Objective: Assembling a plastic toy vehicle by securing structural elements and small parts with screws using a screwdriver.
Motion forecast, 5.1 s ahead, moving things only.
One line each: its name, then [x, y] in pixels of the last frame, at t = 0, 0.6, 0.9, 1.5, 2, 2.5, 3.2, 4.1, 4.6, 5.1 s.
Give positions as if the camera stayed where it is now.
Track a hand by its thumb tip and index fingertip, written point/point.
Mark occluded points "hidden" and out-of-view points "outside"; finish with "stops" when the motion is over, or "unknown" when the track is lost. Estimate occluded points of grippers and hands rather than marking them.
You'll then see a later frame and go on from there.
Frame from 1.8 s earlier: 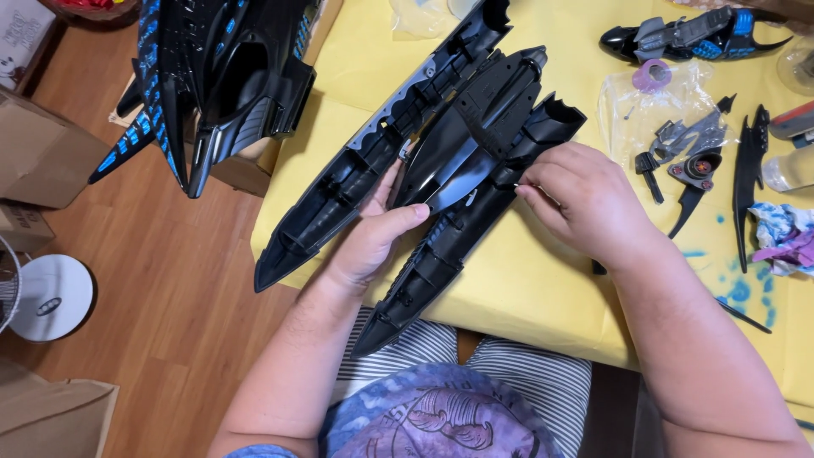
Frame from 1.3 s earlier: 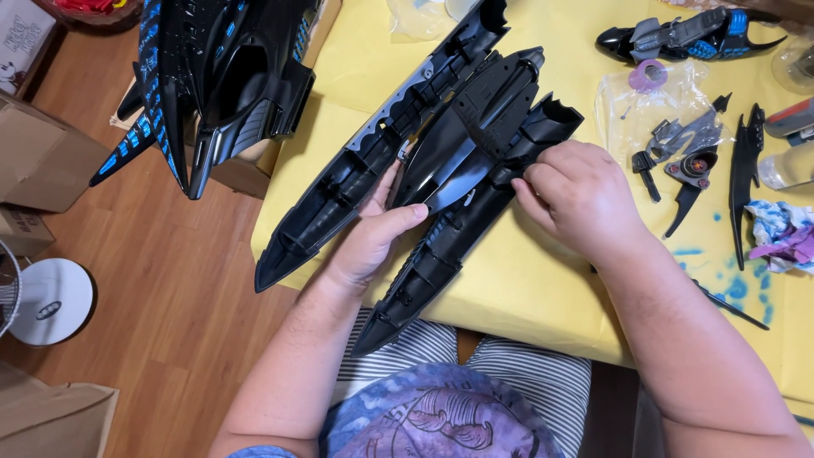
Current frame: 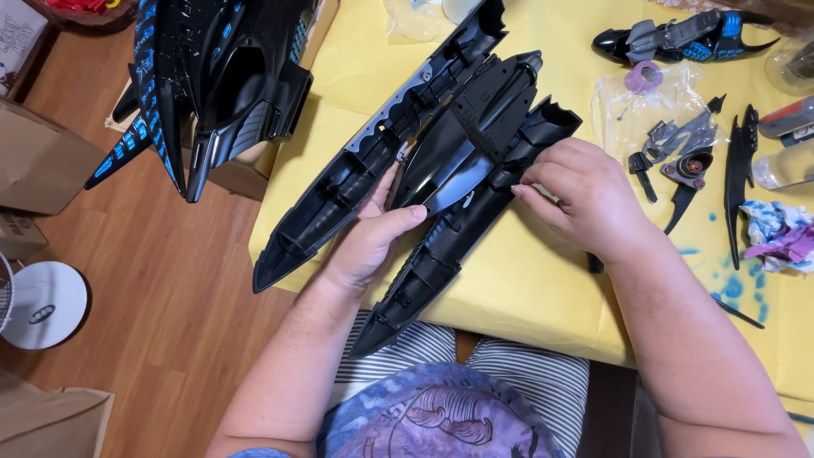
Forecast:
black twin-hull toy boat body: [449, 162] [450, 161] [449, 161] [450, 162] [449, 161] [456, 153] [466, 150] stops
left hand: [428, 219]/[409, 154] [428, 216]/[404, 154] [426, 221]/[401, 160] [427, 212]/[403, 150] [423, 212]/[399, 152] [429, 210]/[409, 145] [435, 211]/[434, 150] [426, 211]/[419, 149] stops
right hand: [514, 182]/[524, 182] [516, 183]/[521, 180] [514, 183]/[522, 181] [511, 183]/[519, 182] [513, 180]/[523, 181] [518, 183]/[533, 187] [538, 182]/[524, 174] [679, 144]/[676, 125] [657, 134]/[659, 128] [675, 116]/[667, 114]

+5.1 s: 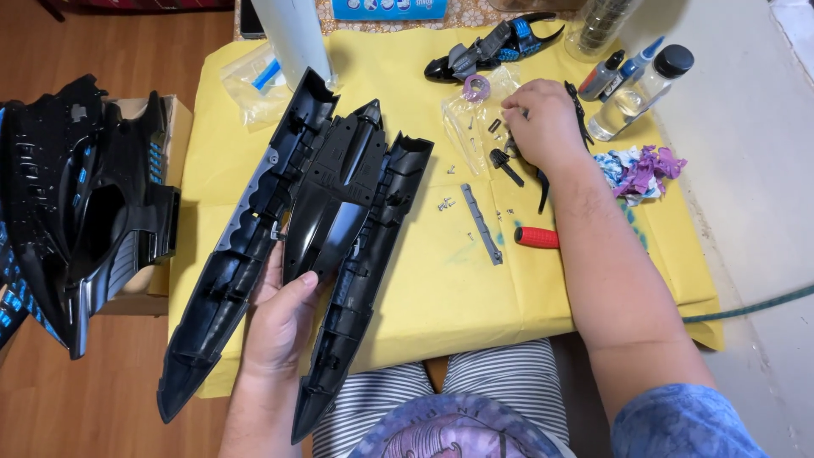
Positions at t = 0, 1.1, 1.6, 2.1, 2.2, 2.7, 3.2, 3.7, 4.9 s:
gray forked plastic piece: hidden [523, 137] [523, 137] [523, 137] [523, 137] [517, 136] [513, 139] [513, 144] [515, 109]
right hand: [507, 113]/[502, 113] [447, 180]/[453, 184] [545, 109]/[532, 108] [588, 104]/[559, 89] [581, 103]/[557, 93] [523, 129]/[520, 124] [511, 150]/[515, 144] [514, 157]/[503, 139] [506, 121]/[507, 108]

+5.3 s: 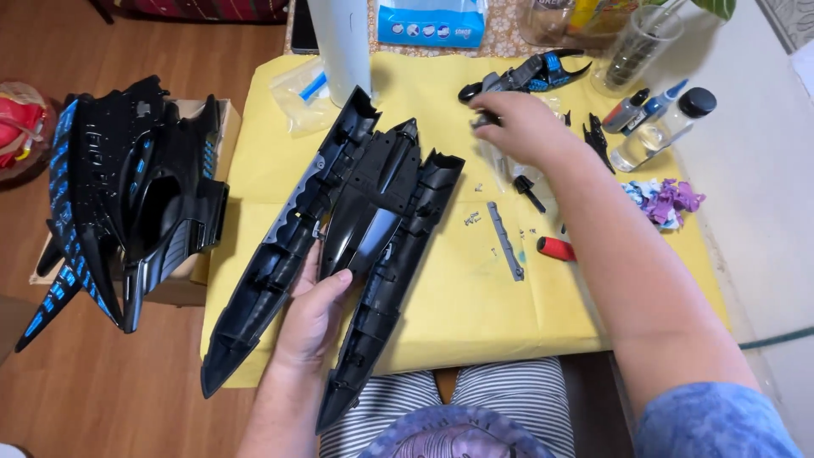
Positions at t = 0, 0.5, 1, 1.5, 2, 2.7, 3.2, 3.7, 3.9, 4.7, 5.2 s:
black twin-hull toy boat body: [369, 216] [365, 215] [367, 215] [359, 212] [357, 215] [361, 225] [384, 260] [419, 275] [418, 276] [421, 278] [425, 274]
black plastic peg missile: [528, 191] [528, 191] [522, 180] [543, 157] [530, 152] [391, 286] [525, 370] [479, 429] [456, 382] [461, 353] [458, 347]
gray forked plastic piece: [483, 120] [443, 117] stops
left hand: [351, 277]/[323, 224] [351, 271]/[323, 222] [354, 266]/[327, 216] [343, 263]/[333, 223] [319, 251]/[340, 219] [327, 253]/[333, 221] [367, 303]/[366, 275] [404, 318]/[405, 285] [402, 318]/[409, 288] [413, 322]/[417, 288] [419, 320]/[414, 286]
right hand: [478, 136]/[472, 111] [487, 114]/[483, 95] [514, 190]/[519, 174] [547, 146]/[537, 134] [546, 139]/[545, 149] [410, 305]/[409, 298] [532, 404]/[528, 387] outside/[484, 443] [470, 408]/[461, 406] [460, 377]/[469, 370] [454, 372]/[465, 341]

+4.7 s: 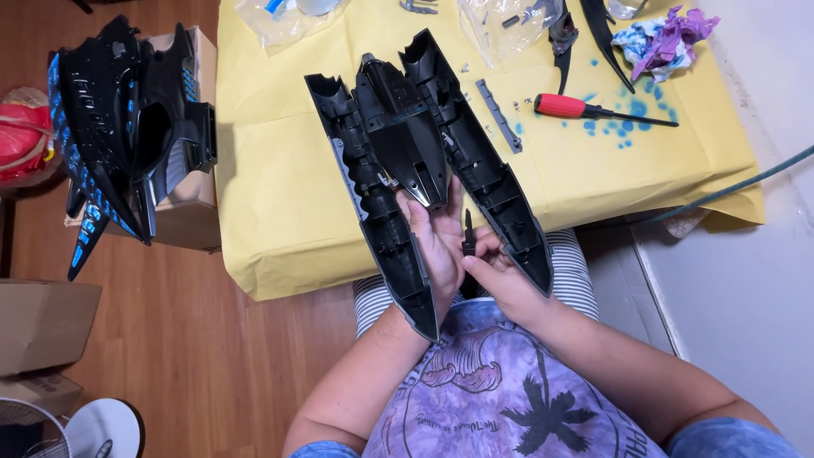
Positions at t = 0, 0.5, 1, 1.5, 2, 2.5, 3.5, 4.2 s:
black twin-hull toy boat body: [407, 153] [413, 151] [411, 151] [411, 150] [411, 152] [400, 162] [367, 174] [367, 177]
black plastic peg missile: [468, 237] [463, 231] [455, 234] [449, 230] [445, 221] [423, 229] [367, 249] hidden
left hand: [406, 197]/[406, 166] [414, 197]/[405, 168] [414, 196]/[403, 167] [416, 196]/[401, 166] [419, 201]/[405, 173] [393, 204]/[389, 176] [346, 246]/[355, 211] [350, 240]/[357, 203]
right hand: [468, 257]/[477, 250] [461, 251]/[469, 223] [453, 259]/[458, 229] [450, 251]/[457, 222] [439, 241]/[445, 204] [524, 194]/[524, 166] [357, 281]/[343, 190] [359, 265]/[346, 188]

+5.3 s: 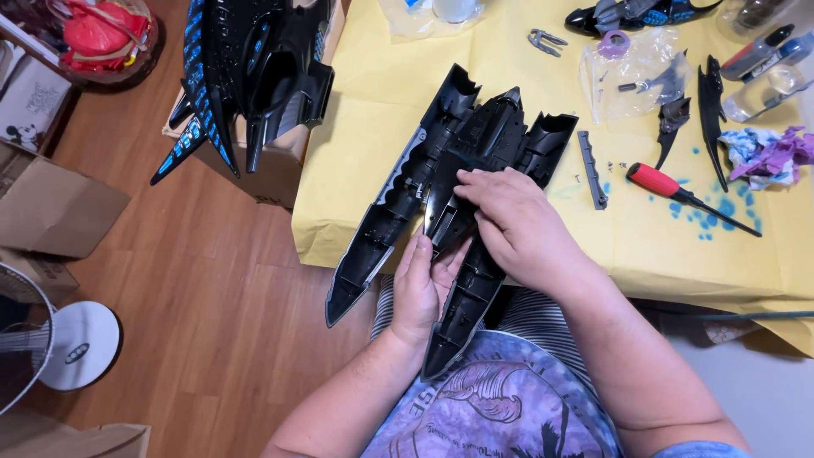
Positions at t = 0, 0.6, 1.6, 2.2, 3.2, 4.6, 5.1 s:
black plastic peg missile: [439, 233] [445, 231] [443, 230] [446, 229] [437, 260] hidden [651, 61]
left hand: [424, 237]/[435, 210] [436, 234]/[436, 215] [437, 233]/[437, 217] [438, 228]/[437, 214] [430, 226]/[442, 205] [420, 233]/[436, 209] [433, 212]/[434, 202]
right hand: [477, 213]/[456, 194] [464, 227]/[461, 202] [459, 227]/[457, 191] [460, 226]/[458, 188] [466, 225]/[464, 198] [532, 182]/[513, 152] [657, 72]/[662, 41]

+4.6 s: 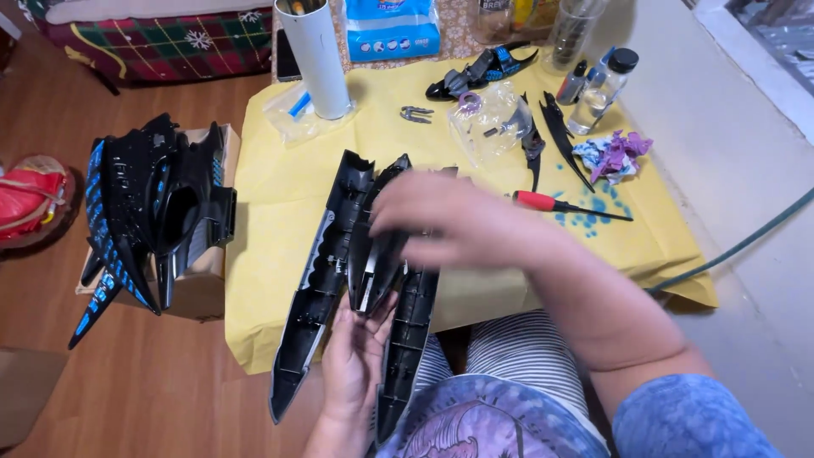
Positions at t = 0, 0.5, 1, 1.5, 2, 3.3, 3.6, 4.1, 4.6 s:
black twin-hull toy boat body: [375, 254] [375, 244] [362, 224] [385, 219] [384, 217] [375, 219] stops
left hand: [346, 309]/[358, 282] [353, 287]/[355, 276] [335, 276]/[330, 256] [342, 269]/[343, 245] [339, 254]/[342, 231] [341, 266]/[335, 235] stops
right hand: [402, 248]/[378, 228] [504, 117]/[499, 92] [468, 122]/[462, 106] [459, 143]/[448, 127] [454, 155]/[443, 128] [451, 157]/[440, 134] [457, 154]/[445, 132] stops

